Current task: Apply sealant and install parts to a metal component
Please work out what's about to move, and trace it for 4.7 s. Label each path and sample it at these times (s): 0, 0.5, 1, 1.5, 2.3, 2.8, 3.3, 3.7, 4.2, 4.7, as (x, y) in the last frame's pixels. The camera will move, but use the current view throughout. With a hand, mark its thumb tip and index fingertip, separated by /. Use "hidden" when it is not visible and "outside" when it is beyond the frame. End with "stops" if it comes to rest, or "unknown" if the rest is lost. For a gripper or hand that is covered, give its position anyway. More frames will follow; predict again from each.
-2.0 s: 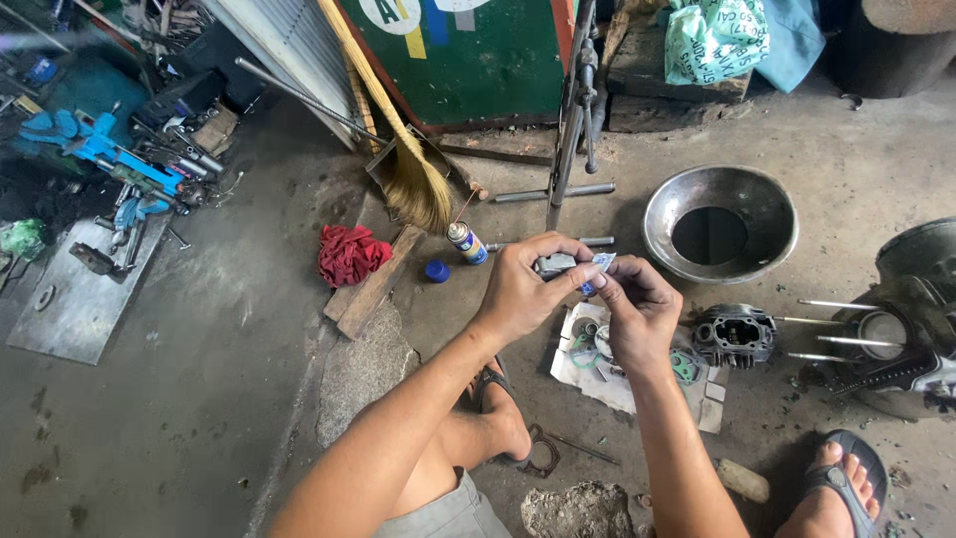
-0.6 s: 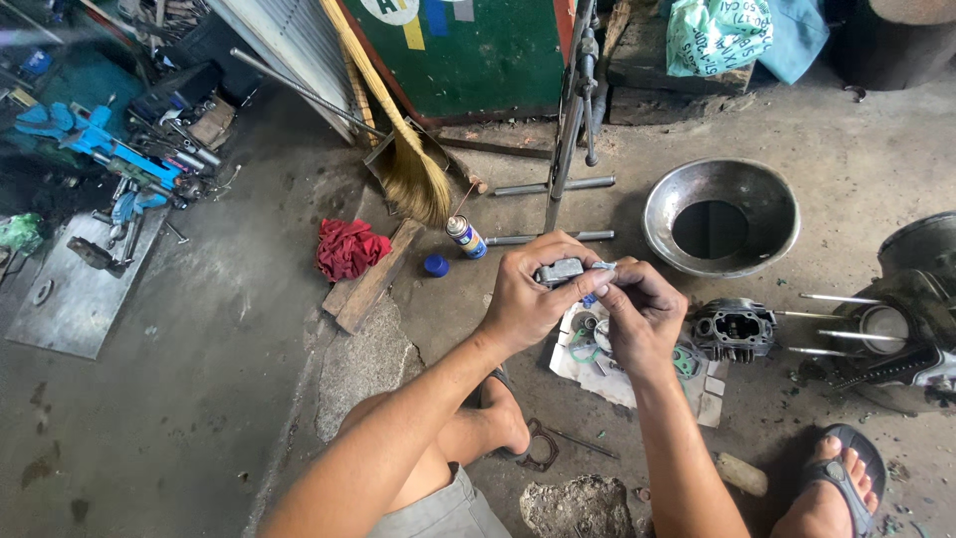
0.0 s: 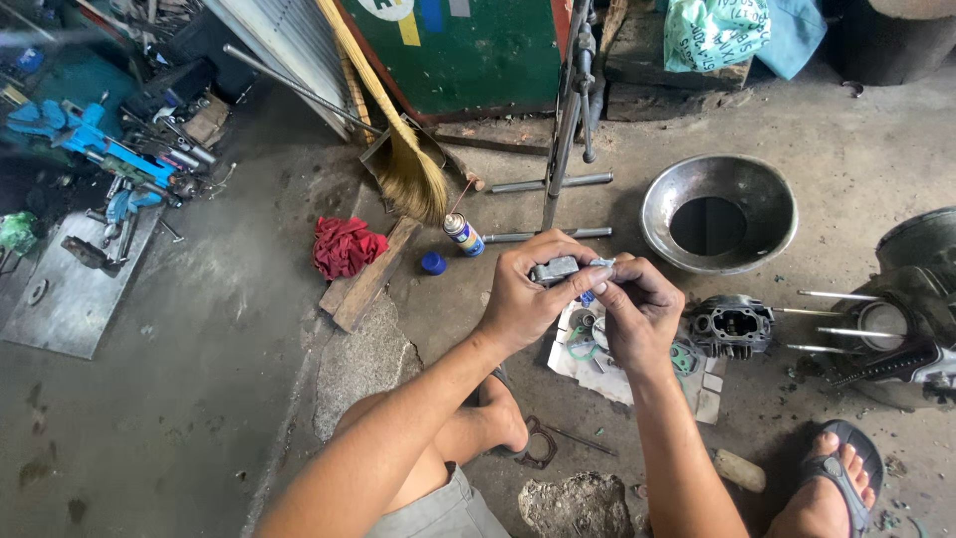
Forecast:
grey metal engine cover: (554, 269) (556, 270) (559, 271) (575, 286) (577, 289) (581, 294) (578, 282) (577, 272) (570, 265) (568, 264)
small sealant tube: (599, 273) (600, 273) (687, 261) (643, 283) (639, 277) (629, 280) (619, 292) (614, 296) (603, 313) (610, 305)
left hand: (609, 270)/(599, 263) (610, 266)/(601, 263) (550, 232)/(584, 228) (573, 223)/(583, 282) (579, 229)/(588, 282) (580, 239)/(588, 281) (566, 226)/(591, 260) (557, 225)/(589, 242) (543, 222)/(575, 229) (535, 220)/(574, 230)
right hand: (591, 279)/(602, 283) (591, 279)/(601, 285) (661, 253)/(677, 254) (610, 280)/(628, 282) (610, 274)/(625, 277) (607, 274)/(623, 284) (593, 284)/(613, 304) (592, 286)/(614, 313) (577, 300)/(598, 327) (590, 294)/(606, 320)

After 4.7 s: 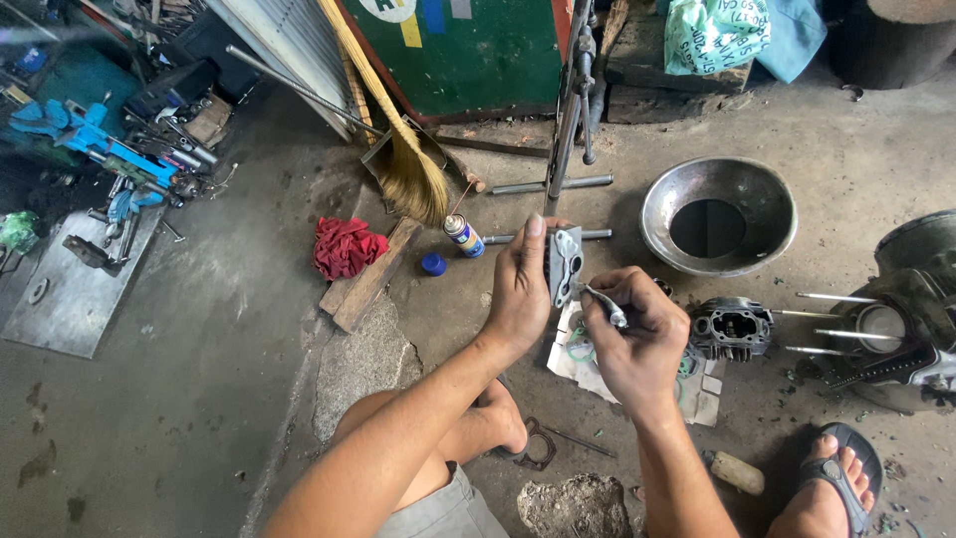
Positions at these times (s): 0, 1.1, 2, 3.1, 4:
grey metal engine cover: (565, 265) (579, 286) (585, 292) (577, 281) (533, 247)
small sealant tube: (606, 305) (627, 297) (627, 294) (612, 303) (664, 277)
left hand: (533, 220)/(572, 231) (571, 234)/(599, 259) (583, 239)/(603, 270) (564, 227)/(590, 250) (506, 207)/(546, 226)
right hand: (587, 294)/(602, 320) (611, 276)/(617, 298) (615, 272)/(623, 291) (598, 282)/(608, 300) (660, 286)/(668, 278)

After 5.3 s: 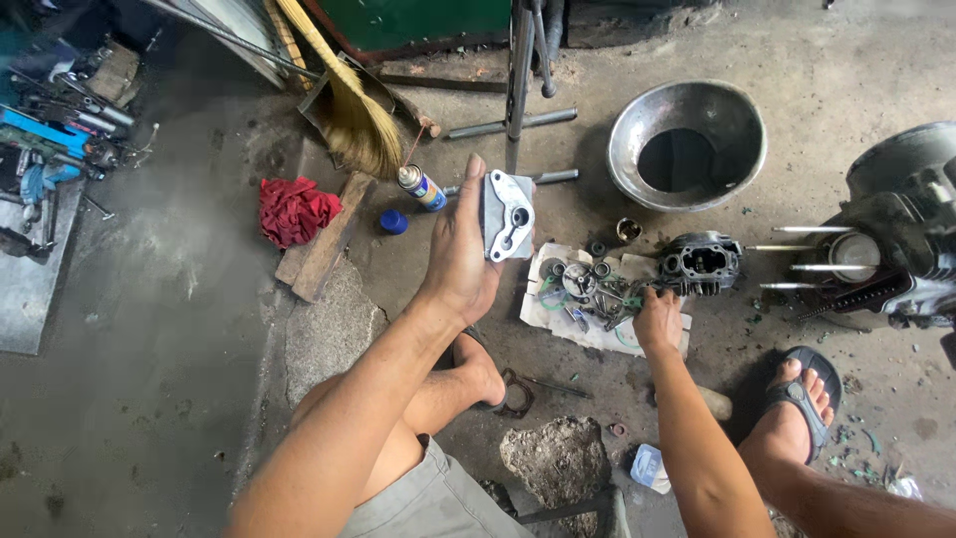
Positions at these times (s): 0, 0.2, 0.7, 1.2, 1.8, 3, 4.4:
grey metal engine cover: (508, 215) (513, 215) (508, 206) (490, 177) (529, 205) (550, 244) (571, 206)
green triangular gasket: (636, 300) (640, 299) (589, 245) (477, 157) (427, 280) (360, 422) (418, 339)
left hand: (477, 163)/(518, 189) (483, 167)/(523, 195) (477, 152)/(529, 178) (445, 134)/(499, 147) (510, 145)/(550, 176) (562, 177)/(581, 226) (574, 242)/(591, 163)
right hand: (642, 313)/(646, 298) (646, 312)/(650, 299) (613, 226)/(627, 203) (564, 75)/(578, 78) (591, 189)/(603, 161) (562, 234)/(560, 216) (586, 214)/(598, 182)

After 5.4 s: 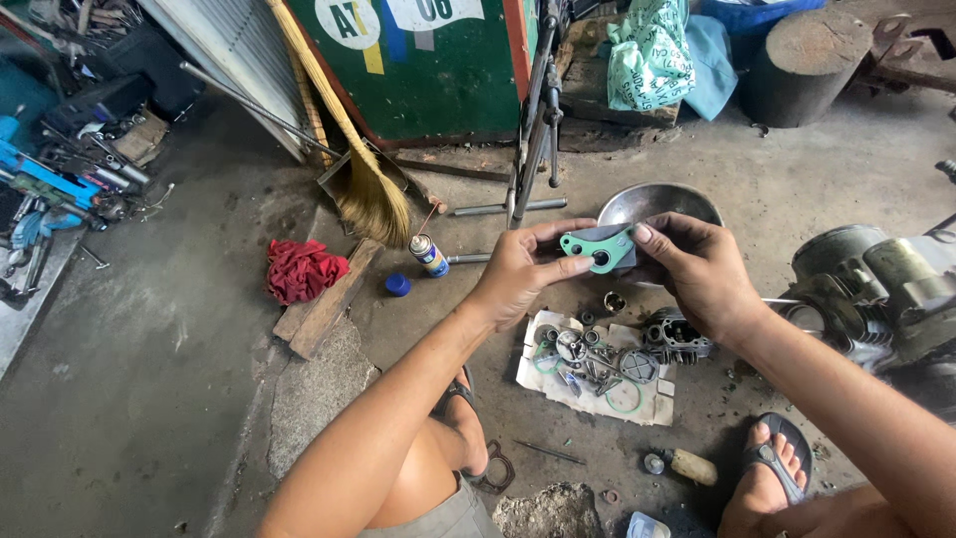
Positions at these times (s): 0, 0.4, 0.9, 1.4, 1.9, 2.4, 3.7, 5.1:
grey metal engine cover: (602, 247) (597, 244) (598, 246) (595, 248) (589, 263) (587, 266) (587, 266) (597, 263)
green triangular gasket: (600, 251) (599, 248) (599, 250) (596, 252) (592, 269) (592, 272) (593, 269) (600, 268)
left hand: (593, 263)/(590, 218) (589, 249)/(587, 213) (588, 246)/(587, 218) (596, 248)/(589, 223) (598, 264)/(591, 245) (591, 267)/(589, 248) (592, 265)/(587, 252) (593, 259)/(591, 244)
right hand: (629, 227)/(628, 238) (614, 252)/(625, 232) (613, 255)/(626, 233) (610, 264)/(622, 238) (599, 282)/(608, 251) (608, 263)/(607, 251) (600, 275)/(603, 250) (607, 270)/(615, 247)

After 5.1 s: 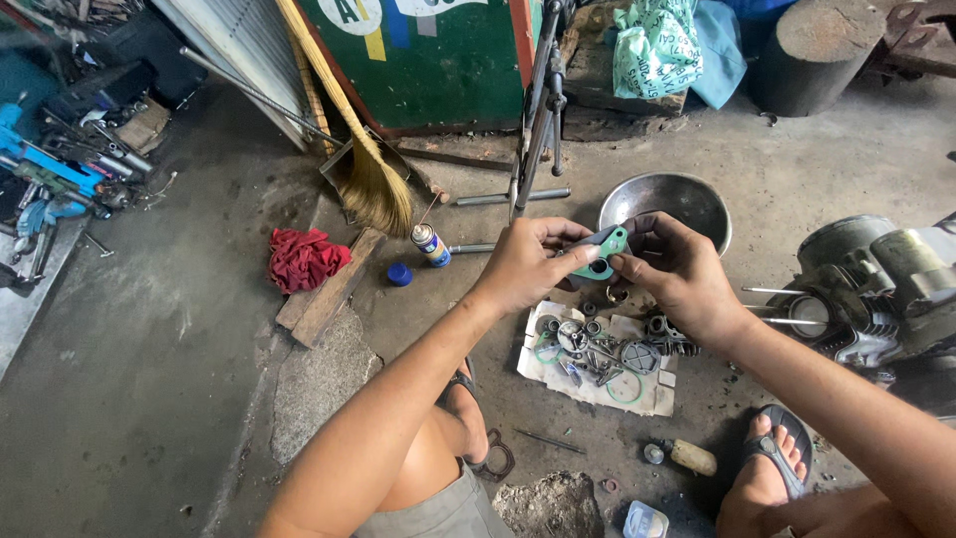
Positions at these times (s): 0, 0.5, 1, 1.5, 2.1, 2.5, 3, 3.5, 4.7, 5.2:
grey metal engine cover: (597, 251) (599, 246) (605, 241) (616, 235) (622, 242) (625, 244) (624, 230) stops
green triangular gasket: (600, 256) (601, 249) (606, 244) (617, 238) (625, 247) (628, 248) (625, 236) stops
left hand: (594, 247)/(592, 231) (584, 254)/(590, 220) (591, 261)/(598, 217) (593, 256)/(589, 221) (602, 266)/(600, 238) (603, 268)/(604, 238) (609, 259)/(601, 215) (605, 250)/(575, 178) (610, 250)/(558, 171) (600, 243)/(564, 159)
right hand: (608, 258)/(617, 235) (615, 248)/(621, 228) (626, 241)/(631, 220) (636, 232)/(636, 216) (637, 242)/(639, 223) (635, 242)/(641, 222) (639, 237)/(647, 214) (641, 243)/(649, 219) (639, 241)/(645, 222) (638, 234)/(644, 216)

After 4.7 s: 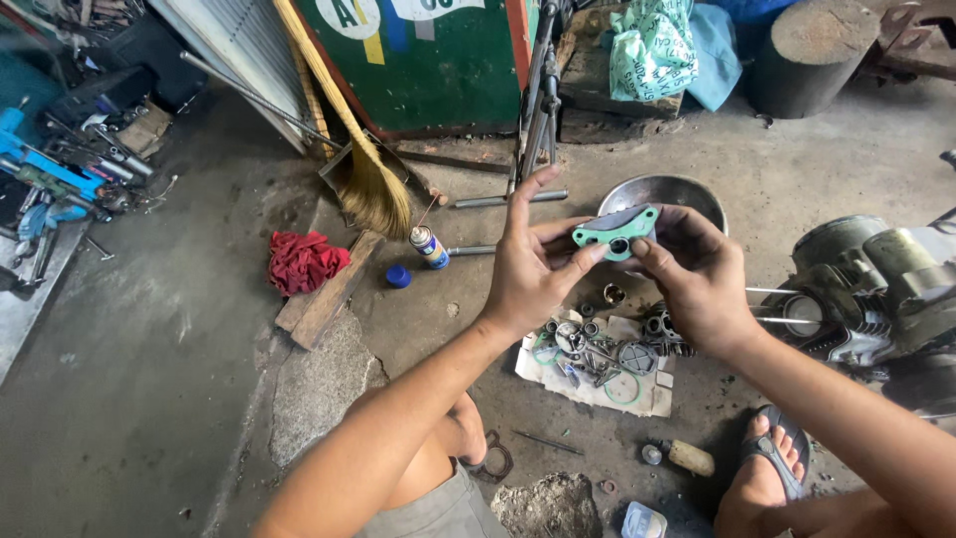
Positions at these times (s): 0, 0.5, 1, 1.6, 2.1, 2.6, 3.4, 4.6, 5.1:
grey metal engine cover: (614, 232) (618, 232) (615, 234) (599, 237) (563, 227) (562, 395) (566, 370) stops
green triangular gasket: (617, 238) (619, 236) (616, 239) (602, 242) (566, 227) (558, 395) (566, 369) stops
left hand: (603, 249)/(553, 172) (593, 243)/(558, 160) (593, 234)/(555, 160) (609, 241)/(566, 170) (584, 233)/(540, 173) (590, 254)/(585, 252) (543, 226)/(544, 226) (557, 243)/(568, 241) (566, 252)/(576, 247)
right hand: (633, 241)/(639, 222) (631, 234)/(638, 216) (631, 243)/(640, 220) (614, 255)/(625, 234) (581, 242)/(585, 226) (568, 420)/(575, 411) (581, 320)/(591, 312) (640, 379)/(639, 360) (622, 346)/(621, 344)

